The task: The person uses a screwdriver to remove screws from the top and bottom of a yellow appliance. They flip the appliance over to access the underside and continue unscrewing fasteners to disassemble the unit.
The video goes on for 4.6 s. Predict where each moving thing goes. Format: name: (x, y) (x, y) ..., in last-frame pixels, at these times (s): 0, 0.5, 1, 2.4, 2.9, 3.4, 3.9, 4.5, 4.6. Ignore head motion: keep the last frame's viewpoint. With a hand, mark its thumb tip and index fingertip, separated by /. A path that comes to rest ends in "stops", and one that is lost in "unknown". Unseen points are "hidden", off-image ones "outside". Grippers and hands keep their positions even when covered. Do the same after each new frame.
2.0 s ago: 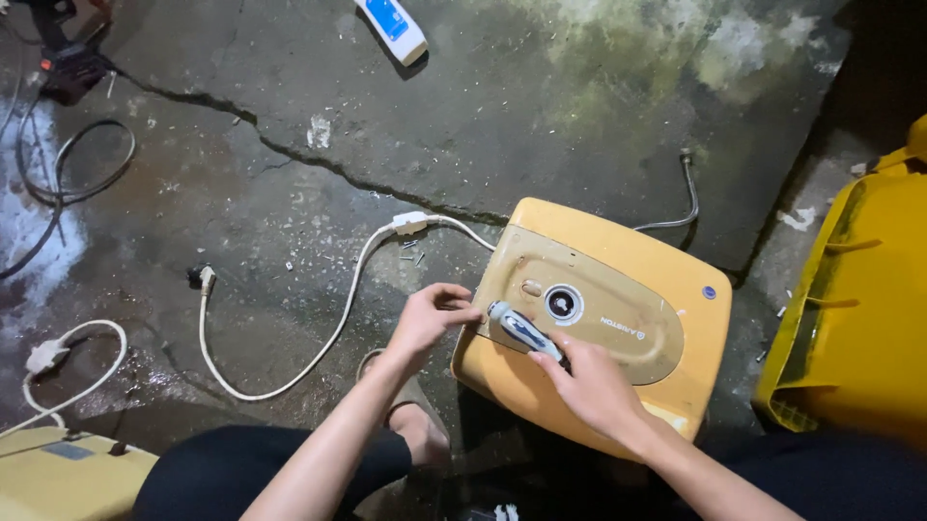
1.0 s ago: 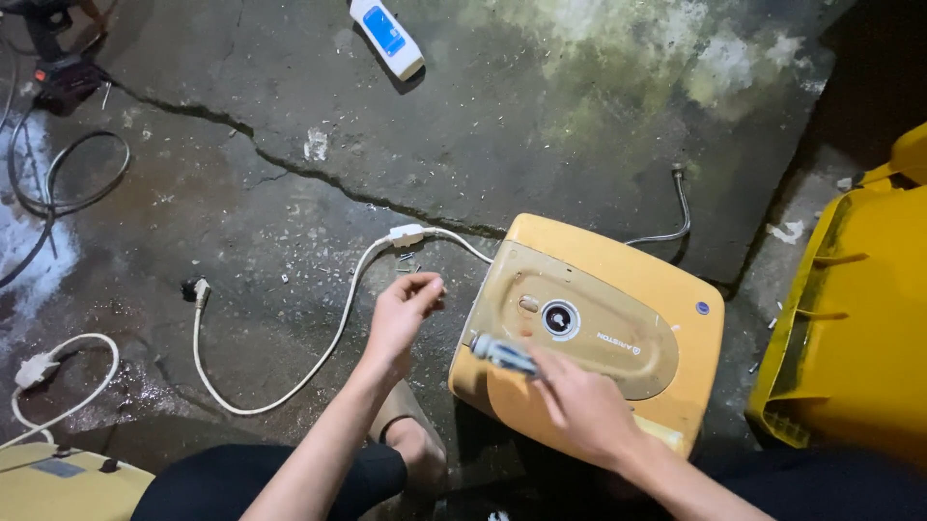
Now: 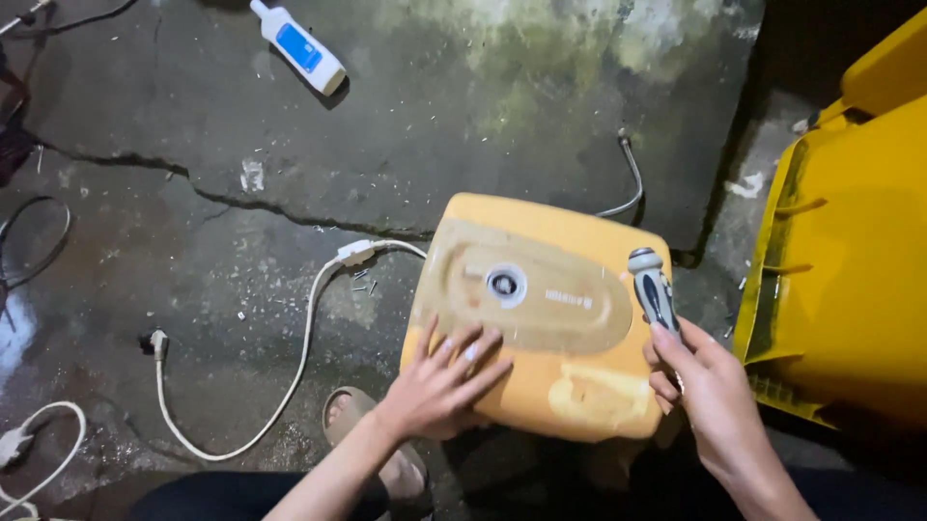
yellow water heater: (533, 316) (548, 299) (550, 288) (537, 200) (535, 203) (546, 175) (560, 133) (560, 125) (559, 122)
gray and blue screwdriver handle: (653, 291) (621, 304) (578, 356) (618, 326) (619, 302) (658, 226) (653, 126) (657, 94) (656, 93)
left hand: (487, 403)/(507, 355) (502, 384)/(522, 326) (511, 354)/(523, 312) (495, 85)/(495, 87) (466, 162)/(462, 151) (526, 216)/(486, 174) (444, 62)/(418, 28) (556, 239)/(561, 206) (565, 244)/(570, 205)
right hand: (663, 335)/(643, 342) (621, 338)/(605, 348) (562, 396)/(568, 396) (582, 339)/(599, 336) (565, 303)/(598, 320) (595, 235)/(630, 259) (601, 144)/(645, 132) (617, 118)/(653, 117) (615, 116)/(652, 119)

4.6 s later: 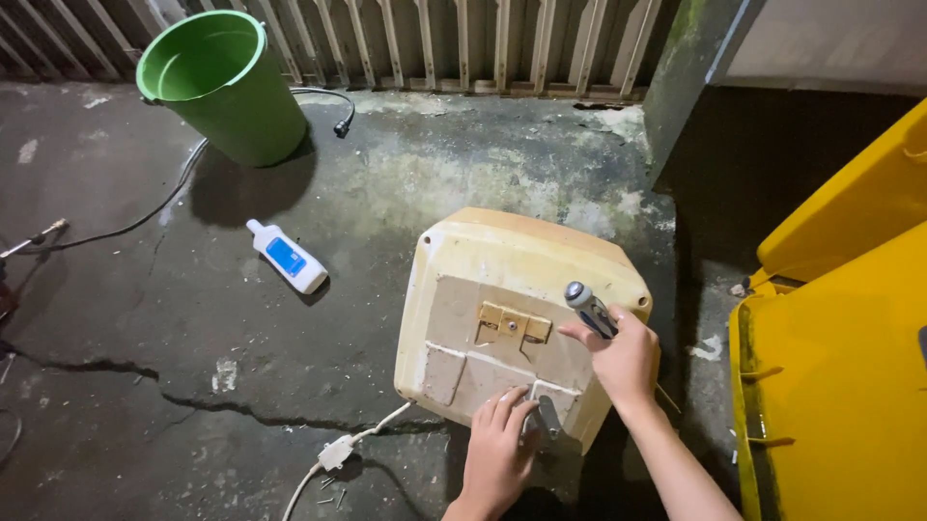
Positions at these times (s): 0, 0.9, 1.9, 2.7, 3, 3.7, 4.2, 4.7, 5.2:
yellow water heater: (519, 327) (528, 340) (538, 334) (496, 332) (546, 314) (565, 316) (595, 316) (565, 323) (560, 317)
gray and blue screwdriver handle: (591, 310) (609, 312) (700, 347) (608, 357) (700, 341) (651, 355) (641, 361) (647, 360) (693, 372)
left hand: (535, 438)/(534, 401) (627, 411)/(594, 354) (566, 468)/(510, 388) (502, 471)/(444, 404) (568, 424)/(515, 359) (573, 433)/(525, 374) outside outside outside
right hand: (562, 327)/(592, 329) (579, 329)/(603, 328) (642, 360)/(667, 363) (579, 389)/(599, 385) (647, 368)/(669, 366) (613, 392)/(628, 395) (625, 398)/(638, 407) (609, 397)/(620, 403) (699, 366)/(666, 396)

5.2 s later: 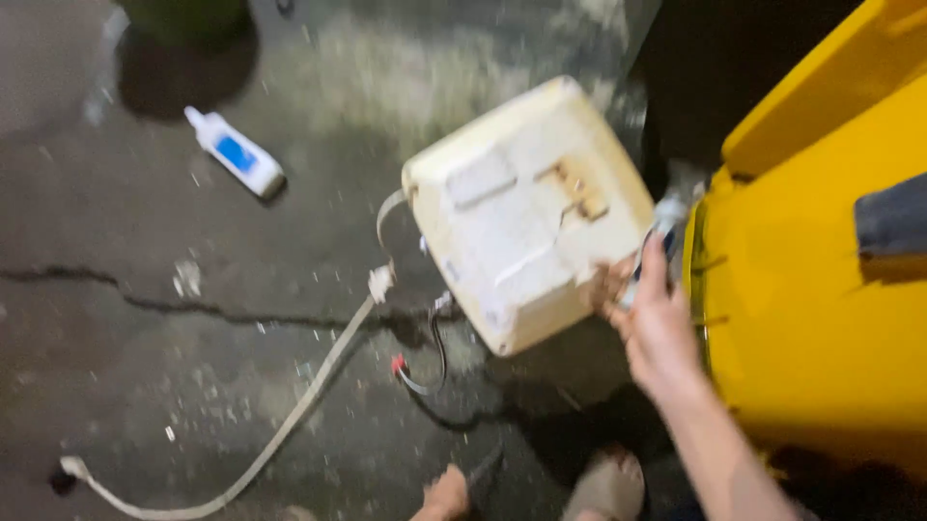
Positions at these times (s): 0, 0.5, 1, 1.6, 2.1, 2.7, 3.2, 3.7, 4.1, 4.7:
yellow water heater: (527, 214) (545, 223) stops
gray and blue screwdriver handle: (652, 249) (608, 288) (627, 298) (546, 333) (525, 359) (497, 371) (470, 386) (525, 387) (540, 408) (563, 428)
metal screwdriver shaft: (485, 466) outside outside outside outside (292, 504) (315, 509) (374, 416) (399, 400) (417, 417)
left hand: (476, 486)/(455, 483) (475, 430)/(488, 411) (512, 458)/(532, 457) (449, 398)/(446, 390) (458, 401)/(459, 393) (438, 429)/(425, 370) (361, 438)/(371, 437) (268, 374)/(266, 369) (325, 394)/(322, 400) (321, 395)/(321, 398)
right hand: (658, 243)/(625, 275) (610, 272)/(581, 290) (649, 276)/(599, 284) (549, 326)/(511, 324) (518, 350)/(491, 348) (495, 364)/(476, 353) (473, 377)/(447, 371) (520, 375)/(496, 370) (562, 372)/(532, 393) (573, 401)/(550, 413)

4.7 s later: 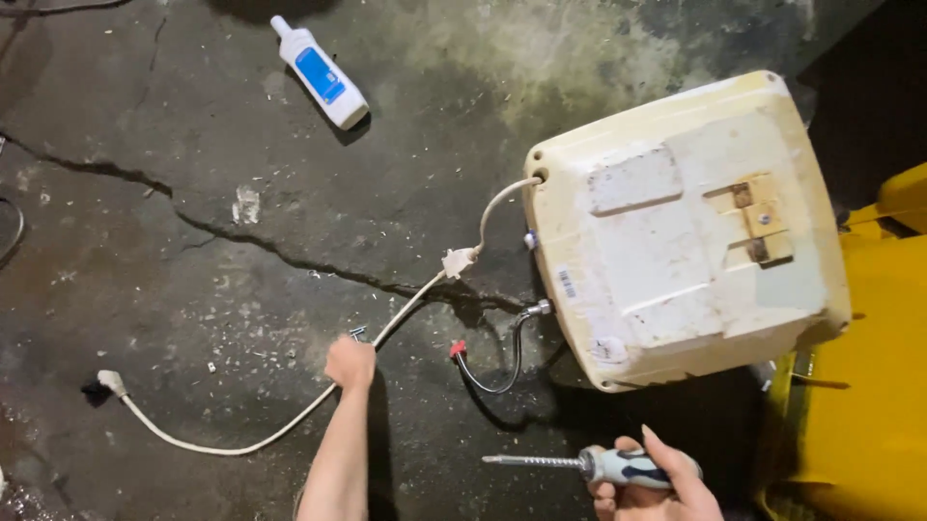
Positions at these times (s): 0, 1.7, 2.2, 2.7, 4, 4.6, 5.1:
gray and blue screwdriver handle: (637, 466) outside outside outside outside outside outside
metal screwdriver shaft: (532, 460) outside outside (606, 438) (598, 431) (621, 439) (621, 434)
small metal screw: hidden outside (682, 453) (597, 401) (589, 388) (606, 388) (612, 386)
left hand: (356, 349)/(354, 352) outside (671, 504)/(690, 500) (587, 440)/(600, 430) (578, 383)/(590, 379) (598, 384)/(598, 367) (607, 401)/(598, 395)
right hand: (655, 439)/(624, 444) outside outside outside/(585, 512) outside outside outside

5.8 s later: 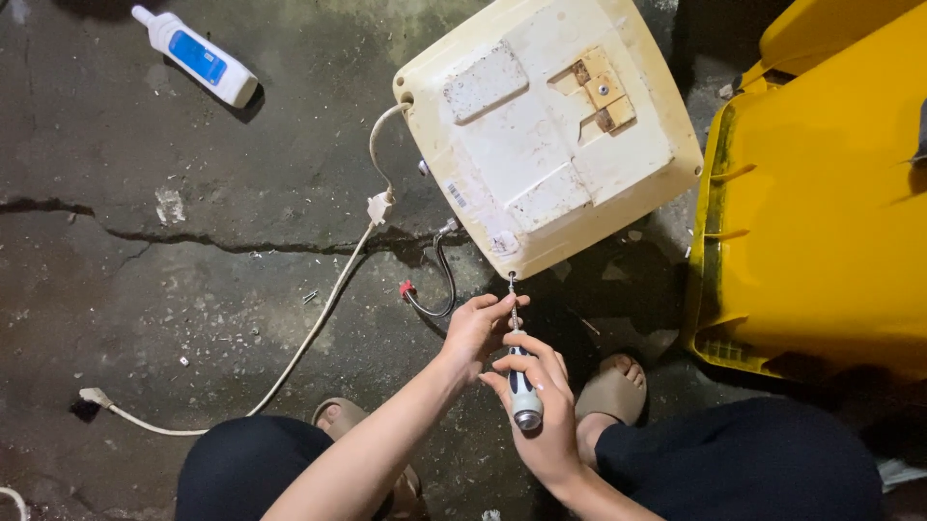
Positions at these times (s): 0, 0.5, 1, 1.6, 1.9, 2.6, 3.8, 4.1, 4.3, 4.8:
gray and blue screwdriver handle: (523, 388) (529, 360) (529, 308) (506, 290) (492, 297) (501, 297) (507, 293) (509, 297) (505, 295) (514, 292)
metal screwdriver shaft: (514, 308) (519, 292) (515, 276) (509, 266) (505, 260) hidden (513, 264) (510, 267) (511, 266) hidden
left hand: (506, 298)/(501, 302) (504, 295)/(513, 291) (482, 255)/(495, 234) (521, 313)/(514, 284) (496, 315)/(509, 285) (510, 314)/(514, 275) (510, 324)/(520, 285) (513, 332)/(522, 300) (519, 326)/(522, 292) (528, 314)/(529, 277)
right hand: (485, 384)/(496, 369) (490, 350)/(503, 337) (482, 305)/(506, 291) (514, 313)/(493, 273) (494, 327)/(487, 303) (520, 269)/(493, 286) (522, 287)/(503, 295) (520, 296)/(504, 304) (522, 290)/(508, 300) (531, 274)/(509, 284)

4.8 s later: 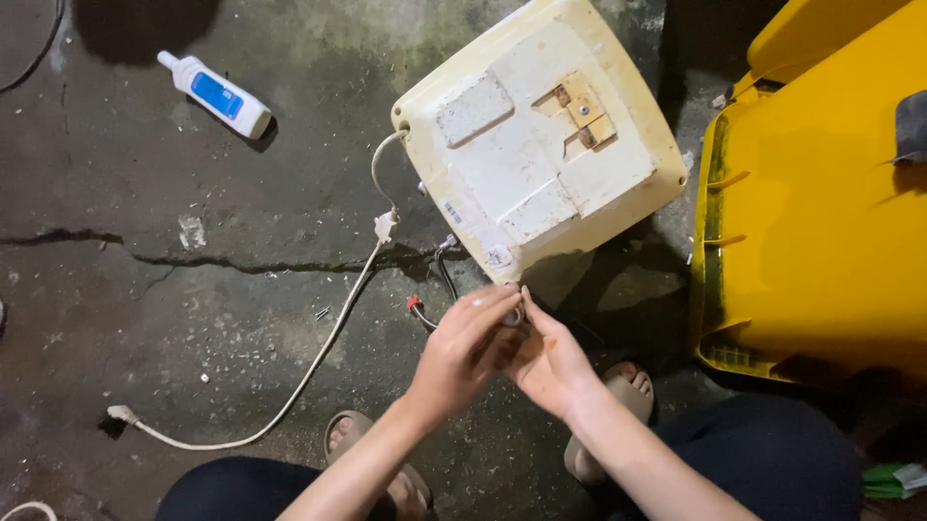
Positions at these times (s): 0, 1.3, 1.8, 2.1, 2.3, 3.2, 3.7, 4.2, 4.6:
gray and blue screwdriver handle: (511, 314) (532, 321) (525, 311) (515, 305) (518, 318) (530, 312) (515, 314) (505, 300) (512, 292)
left hand: (523, 336)/(523, 300) (529, 327)/(537, 311) (527, 307)/(535, 292) (524, 308)/(512, 286) (534, 335)/(548, 296) (532, 325)/(537, 301) (517, 329)/(528, 307) (515, 316)/(520, 292) (524, 313)/(510, 284)
right hand: (529, 295)/(507, 306) (534, 279)/(531, 302) (537, 271)/(522, 289) (529, 270)/(519, 292) (530, 269)/(519, 290) (523, 272)/(512, 298) (515, 275)/(508, 293) (517, 267)/(497, 289) (526, 269)/(519, 292)

